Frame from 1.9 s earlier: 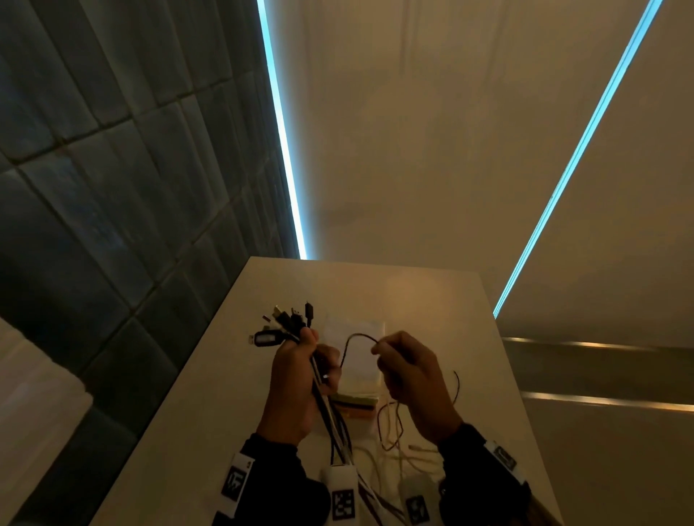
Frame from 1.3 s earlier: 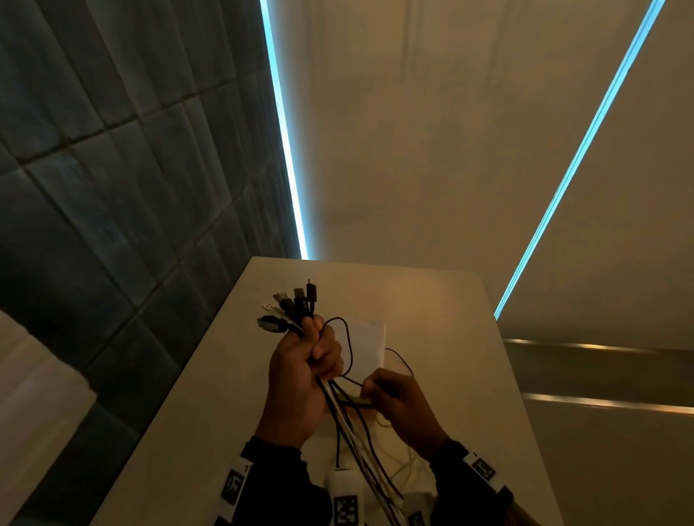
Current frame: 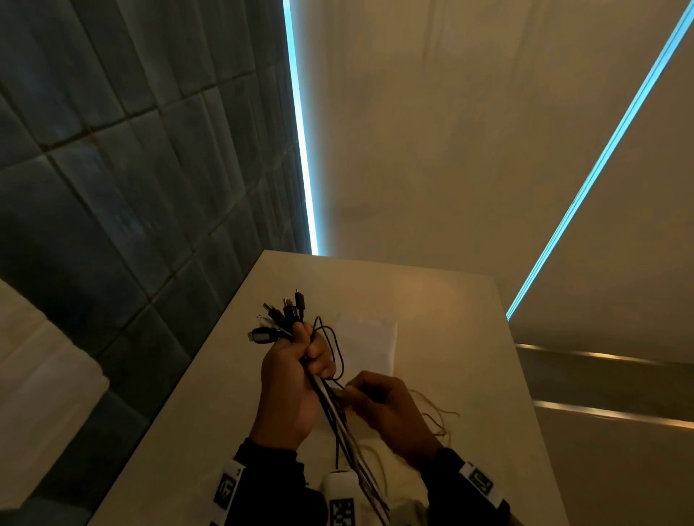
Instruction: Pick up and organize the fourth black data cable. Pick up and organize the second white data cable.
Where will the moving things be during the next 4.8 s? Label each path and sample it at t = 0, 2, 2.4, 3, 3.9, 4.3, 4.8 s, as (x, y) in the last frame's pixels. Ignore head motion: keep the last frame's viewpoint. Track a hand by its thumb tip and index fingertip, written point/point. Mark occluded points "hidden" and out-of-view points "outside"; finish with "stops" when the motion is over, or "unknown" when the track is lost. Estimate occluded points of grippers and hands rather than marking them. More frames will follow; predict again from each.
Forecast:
bundle of black and white cables: (310, 367) hidden (332, 375) (306, 391) (326, 383) (323, 376) (306, 384)
white data cable: (425, 418) (425, 418) (425, 418) (433, 450) (435, 408) (434, 415) (427, 422)

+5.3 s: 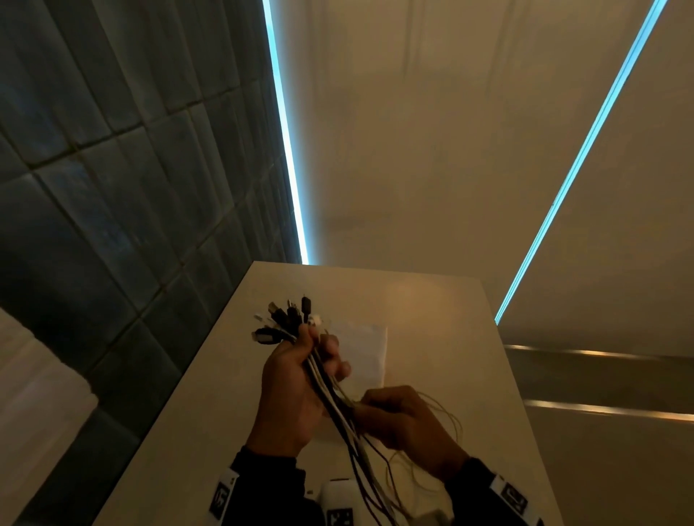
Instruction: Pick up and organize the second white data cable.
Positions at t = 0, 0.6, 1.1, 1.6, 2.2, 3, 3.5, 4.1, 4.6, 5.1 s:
bundle of black and white cables: (319, 374) (302, 385) (314, 388) (320, 380) (306, 381) (325, 371) (322, 378) (332, 388) (341, 376) (326, 377)
white data cable: (428, 418) (409, 427) (391, 419) (394, 395) (390, 411) (428, 391) (403, 409) (400, 365) (372, 380) (367, 402)
left hand: (309, 324)/(322, 332) (291, 322)/(304, 336) (308, 339)/(323, 350) (311, 323)/(319, 331) (296, 323)/(305, 336) (319, 320)/(327, 331) (313, 322)/(323, 334) (326, 333)/(335, 342) (331, 320)/(338, 330) (315, 320)/(323, 333)
right hand: (353, 405)/(365, 431) (383, 446)/(388, 467) (369, 366)/(372, 380) (373, 422)/(372, 429) (390, 430)/(394, 452) (359, 406)/(361, 416) (385, 436)/(384, 457) (416, 370)/(417, 385) (380, 390)/(375, 403) (395, 443)/(397, 465)

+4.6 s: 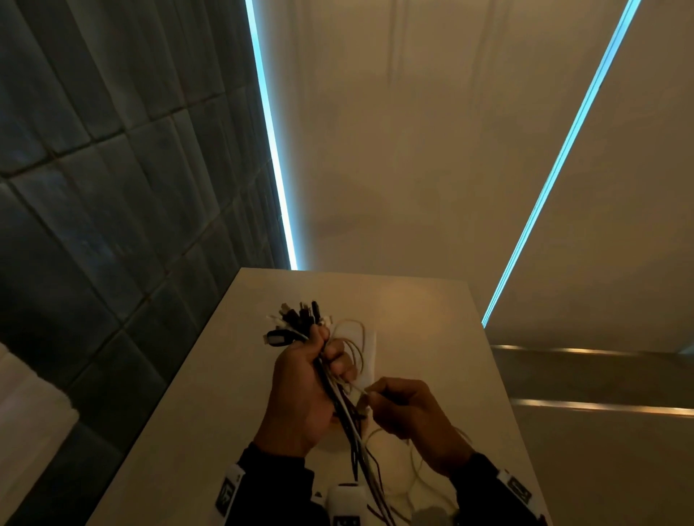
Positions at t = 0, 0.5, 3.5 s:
bundle of black and white cables: (327, 382) (313, 383) hidden
white data cable: (358, 385) (354, 409) hidden
left hand: (317, 326)/(324, 336) (301, 326)/(309, 340) unknown
right hand: (367, 395)/(363, 408) (385, 447)/(387, 469) unknown

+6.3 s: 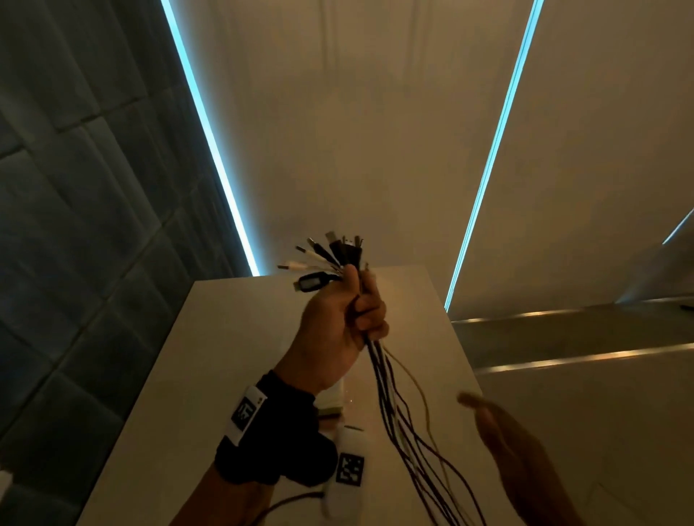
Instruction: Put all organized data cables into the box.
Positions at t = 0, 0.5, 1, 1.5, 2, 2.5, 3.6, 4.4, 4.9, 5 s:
bundle of black and white cables: (367, 336) (307, 332) (365, 371) (362, 376) (323, 366) (342, 373) (303, 320) (337, 367) (333, 372) (319, 369)
left hand: (353, 265)/(371, 287) (292, 262)/(298, 277) (357, 327)/(390, 350) (392, 372)/(392, 389) (323, 324)/(309, 368) (348, 327)/(380, 346) (281, 262)/(299, 300) (382, 376)/(385, 362) (369, 343)/(357, 379) (348, 328)/(336, 369)
right hand: (502, 391)/(463, 365) (387, 425)/(390, 474) (412, 295)/(420, 321) (388, 308)/(401, 332) (427, 336)/(412, 353) (343, 372)/(333, 369) (370, 405)/(383, 445) (361, 318)/(366, 318) (364, 330)/(375, 337) (372, 337)/(387, 350)

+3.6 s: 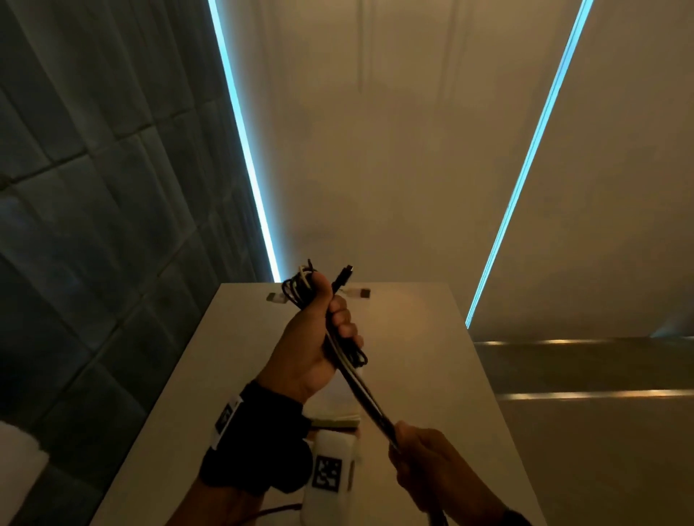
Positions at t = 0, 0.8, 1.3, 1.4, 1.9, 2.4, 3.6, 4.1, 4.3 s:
bundle of black and white cables: (334, 331) (366, 380) (361, 385) (349, 380) (352, 364) (323, 335) (308, 368) (363, 386) (359, 382)
left hand: (316, 272)/(332, 311) (412, 393)/(414, 380) (399, 359)/(386, 394) (380, 342)/(365, 382) (377, 329)/(367, 363) (330, 285)/(334, 310) (342, 343)/(327, 360) (400, 393)/(402, 388) (391, 385)/(395, 368)
right hand: (396, 421)/(407, 464) (392, 334)/(397, 333) (394, 345)/(405, 353) (403, 353)/(415, 367) (404, 356)/(397, 342) (377, 399)/(374, 397) (439, 404)/(452, 424) (393, 326)/(406, 347) (387, 324)/(402, 345)

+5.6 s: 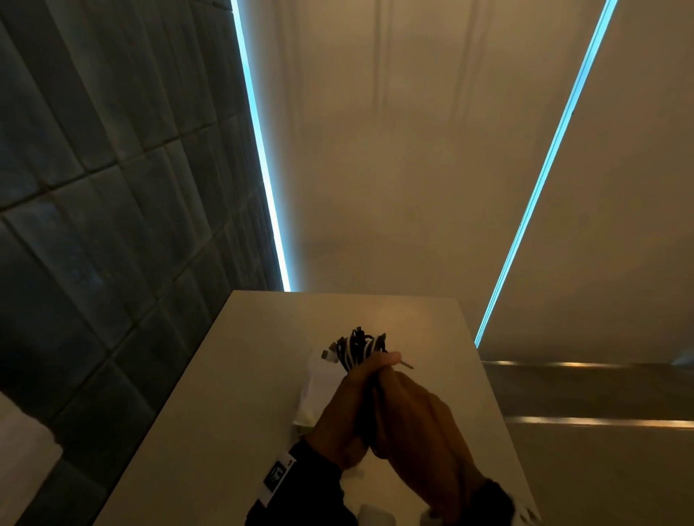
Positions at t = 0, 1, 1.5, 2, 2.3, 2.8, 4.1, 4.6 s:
bundle of black and white cables: (360, 374) (344, 376) (349, 391) (355, 391) (347, 405) (336, 378) (308, 360) (348, 397)
left hand: (399, 358)/(402, 372) (356, 327)/(355, 350) (389, 374)/(367, 384) (392, 378)/(386, 384) (382, 393)/(368, 409) (356, 339)/(351, 359) (317, 315)/(317, 330) (379, 374)/(396, 375)
right hand: (372, 389)/(367, 382) (371, 430)/(365, 469) (396, 399)/(411, 421) (385, 364)/(390, 350) (402, 323)/(408, 325) (383, 324)/(375, 335) (387, 418)/(403, 450) (375, 387)/(385, 385)

